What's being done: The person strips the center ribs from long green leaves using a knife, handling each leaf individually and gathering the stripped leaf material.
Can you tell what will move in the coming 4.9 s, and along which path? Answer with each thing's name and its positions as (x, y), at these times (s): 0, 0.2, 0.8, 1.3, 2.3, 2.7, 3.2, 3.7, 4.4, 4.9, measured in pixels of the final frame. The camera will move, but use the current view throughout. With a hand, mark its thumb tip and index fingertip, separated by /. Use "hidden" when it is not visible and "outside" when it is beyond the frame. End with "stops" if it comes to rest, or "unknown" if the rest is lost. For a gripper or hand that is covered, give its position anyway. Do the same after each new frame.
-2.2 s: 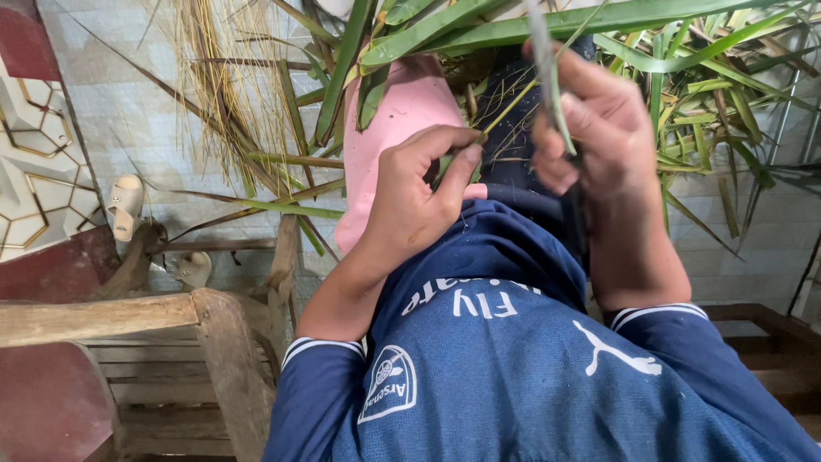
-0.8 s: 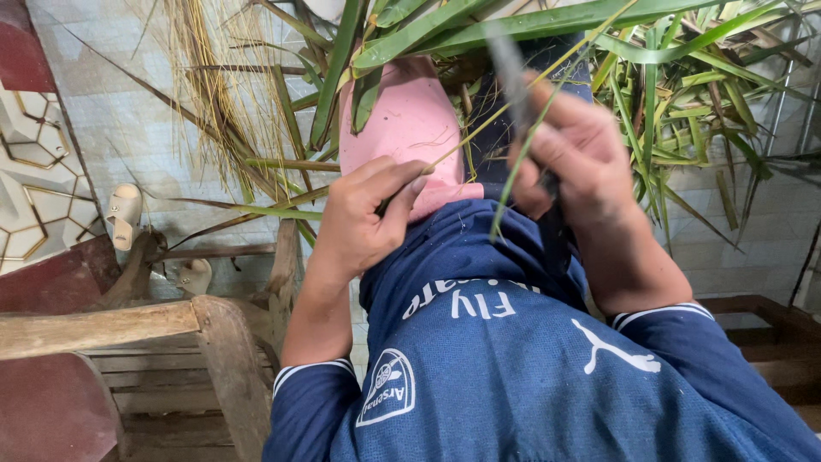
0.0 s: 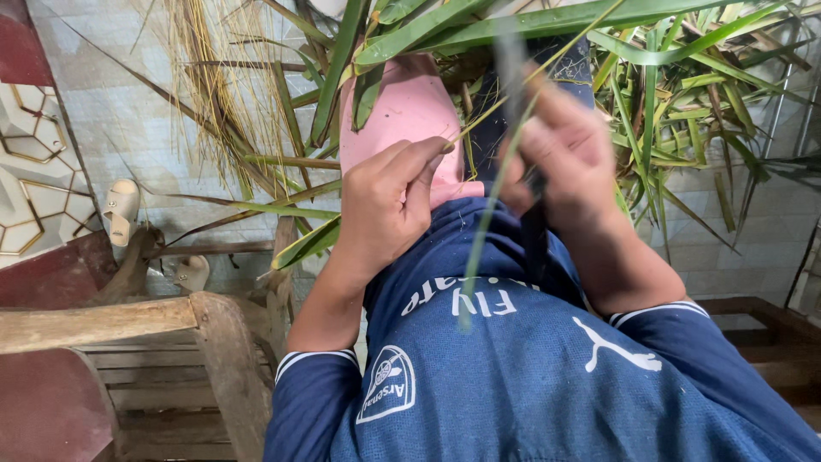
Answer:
black-handled knife: (526, 154) (566, 135) (532, 142) (509, 161) (510, 165) (535, 150) (547, 128) (781, 73) (528, 139) (630, 71)
long green leaf with yellow rib: (481, 118) (472, 123) (495, 113) (487, 120) (480, 129) (467, 132) (474, 114) (519, 121) (329, 99) (484, 114)
thin green leaf strip: (488, 218) (518, 204) (490, 218) (410, 280) (428, 247) (474, 181) stops
split green leaf blade: hidden hidden hidden hidden hidden hidden hidden hidden (519, 88) (577, 62)
left hand: (433, 158)/(448, 148) (414, 166)/(428, 160) (464, 144)/(479, 126) (452, 146)/(469, 134) (452, 161)/(457, 142) (422, 160)/(432, 152) (425, 148)/(438, 139) (378, 190)/(387, 185) (298, 107)/(304, 86) (478, 141)/(471, 109)
right hand: (520, 126)/(507, 63) (566, 84)/(550, 24) (533, 115)/(525, 53) (515, 140)/(503, 81) (512, 150)/(499, 89) (536, 133)/(531, 60) (543, 118)/(529, 60) outside (512, 116)/(486, 83) (587, 17)/(603, 17)

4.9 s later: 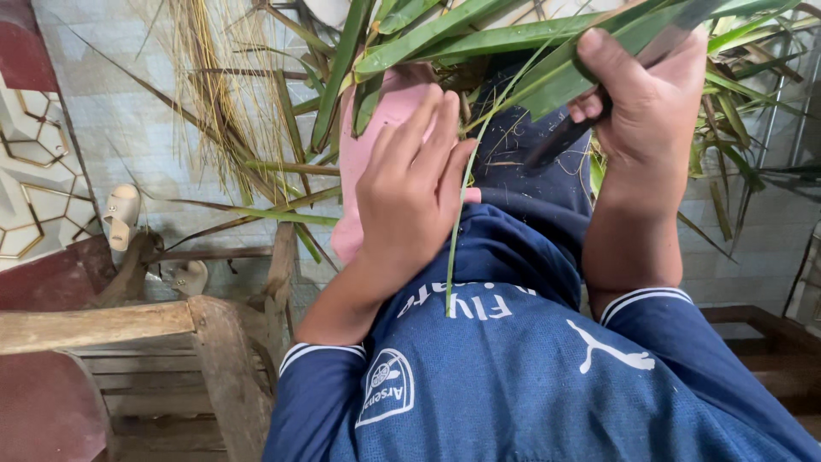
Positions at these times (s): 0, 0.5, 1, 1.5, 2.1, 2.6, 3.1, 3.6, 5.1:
black-handled knife: (622, 80) (550, 133) (516, 170) (533, 147) (619, 139) (523, 193) (676, 123) (519, 183) (550, 164)
long green leaf with yellow rib: (481, 121) (464, 94) (479, 142) (483, 135) (473, 162) (479, 164) (438, 137) (488, 154) (493, 165)
split green leaf blade: (571, 71) (486, 27) (545, 46) (547, 57) (559, 93) (568, 87) (627, 55) hidden hidden
left hand: (475, 147)/(468, 115) (462, 111)/(471, 109) (479, 138)/(492, 148) (472, 155)/(483, 165) (459, 178)/(469, 192) (458, 188)/(472, 193) (426, 201)/(433, 194) (477, 182)/(481, 180) (467, 206)/(474, 193)
right hand: (581, 27)/(596, 28) (534, 118)/(526, 104) (504, 149)/(478, 108) (527, 121)/(506, 113) (582, 73)/(566, 78) (508, 180)/(487, 129) (709, 46)/(695, 29) (503, 176)/(474, 159) (545, 149)/(499, 113)

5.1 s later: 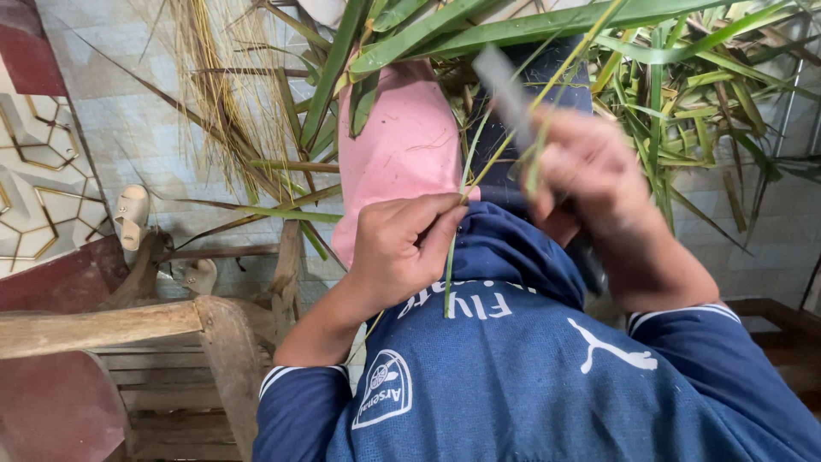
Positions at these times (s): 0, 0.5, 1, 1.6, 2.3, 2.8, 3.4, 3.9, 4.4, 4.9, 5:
black-handled knife: (544, 167) (661, 84) (537, 170) (533, 172) (590, 139) (675, 76) (634, 101) (482, 88) (584, 87) (766, 124) (803, 131)
long green leaf with yellow rib: (488, 167) (468, 129) (490, 150) (489, 145) (482, 169) (218, 157) hidden hidden hidden hidden hidden
thin green leaf strip: (464, 180) (464, 180) (464, 180) (464, 180) (464, 180) (464, 180) (464, 180) (467, 170) (457, 213) hidden hidden
left hand: (463, 209)/(469, 196) (443, 194)/(453, 189) (484, 173)/(491, 169) (477, 174)/(490, 173) (460, 208)/(471, 194) (223, 158)/(231, 138) (186, 113)/(105, 96) (280, 44)/(217, 19) (288, 52)/(249, 24) (368, 34)/outside (421, 22)/outside
right hand: (537, 153)/(493, 115) outside/(652, 41) (525, 158)/(495, 103) (520, 160)/(491, 104) (578, 95)/(549, 85) outside (652, 49)/(630, 66) (497, 131)/(446, 82) (565, 112)/(563, 119) outside outside/(789, 86)

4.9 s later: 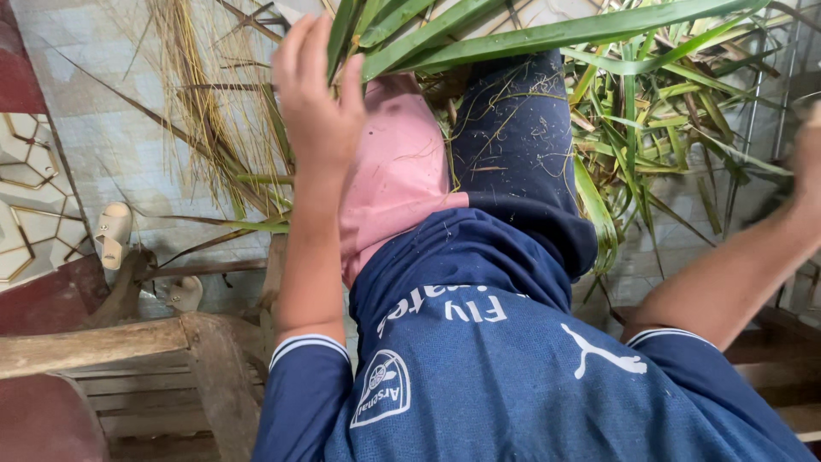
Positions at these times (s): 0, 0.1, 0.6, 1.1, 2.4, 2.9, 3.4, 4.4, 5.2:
black-handled knife: (730, 133) (763, 139) (645, 116) (607, 111) (518, 77) (484, 18) (491, 57) (510, 155) (519, 145)
bunch of long green leaves: (430, 42) (430, 42) (436, 39) (431, 37) (453, 41) (415, 11) (406, 37) (405, 47) (405, 47)
long broad green leaf: hidden hidden hidden hidden hidden hidden (275, 6) (499, 38) (551, 55)
left hand: (354, 53)/(325, 15) (405, 42)/outside (413, 63)/(394, 36) (374, 19)/outside unknown
right hand: outside/(801, 132) (774, 66)/(748, 98) (676, 58)/(613, 83) (556, 117)/(557, 111) (511, 71)/(497, 54) (494, 17)/(465, 8) (458, 6)/(491, 27) (502, 144)/(485, 77) (509, 147)/(492, 88)

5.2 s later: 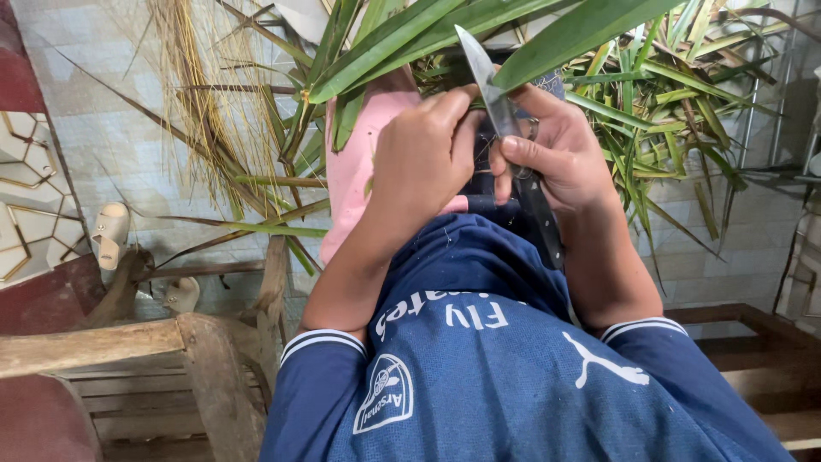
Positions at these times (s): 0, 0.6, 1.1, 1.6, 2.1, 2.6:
black-handled knife: (513, 144) (519, 147) (534, 143) (531, 134) (537, 143) (552, 139)
long broad green leaf: (545, 54) (504, 51) (499, 65) (490, 78) (489, 77) (494, 85)
left hand: (474, 116)/(483, 99) (467, 124)/(464, 116) (441, 149)/(442, 144) (434, 157)/(429, 137) (426, 149)/(426, 146) (416, 156)/(421, 153)
right hand: (504, 146)/(488, 87) (502, 138)/(488, 69) (513, 135)/(503, 78) (516, 118)/(527, 43) (517, 123)/(517, 56) (541, 105)/(541, 42)

